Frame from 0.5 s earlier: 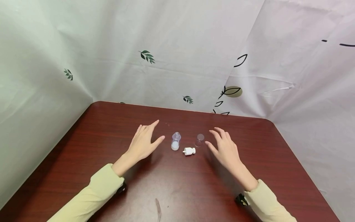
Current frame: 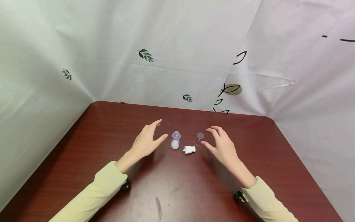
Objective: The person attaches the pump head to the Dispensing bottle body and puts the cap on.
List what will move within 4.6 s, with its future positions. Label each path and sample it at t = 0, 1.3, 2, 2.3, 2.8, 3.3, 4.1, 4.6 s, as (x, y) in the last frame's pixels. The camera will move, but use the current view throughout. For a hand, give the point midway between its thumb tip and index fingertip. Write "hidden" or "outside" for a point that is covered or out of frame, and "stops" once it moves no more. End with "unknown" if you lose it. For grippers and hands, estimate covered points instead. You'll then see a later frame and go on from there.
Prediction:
left hand: (161, 128) (170, 131) (172, 136) (173, 137) stops
right hand: (203, 137) (193, 141) (189, 144) (188, 145) (187, 146) (186, 148) (186, 149) (185, 151)

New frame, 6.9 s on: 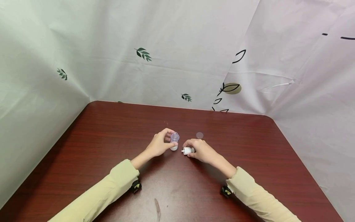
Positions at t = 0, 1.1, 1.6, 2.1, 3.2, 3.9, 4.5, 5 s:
white pump head: (188, 150) (188, 150) (188, 151) (187, 149) (187, 148) (188, 146) (188, 144) (189, 142)
right hand: (183, 153) (183, 153) (183, 153) (183, 151) (182, 150) (184, 148) (184, 146) (185, 143)

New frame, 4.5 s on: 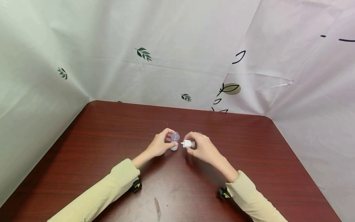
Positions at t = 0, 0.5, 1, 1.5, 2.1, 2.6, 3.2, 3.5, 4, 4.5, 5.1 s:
white pump head: (188, 144) (189, 142) (190, 140) (188, 139) (186, 136) (184, 135) (182, 134) (181, 134) (180, 133) (179, 132) (177, 132)
right hand: (184, 145) (185, 143) (186, 142) (184, 140) (182, 138) (181, 137) (178, 136) (177, 136) (176, 135) (176, 133) (174, 132)

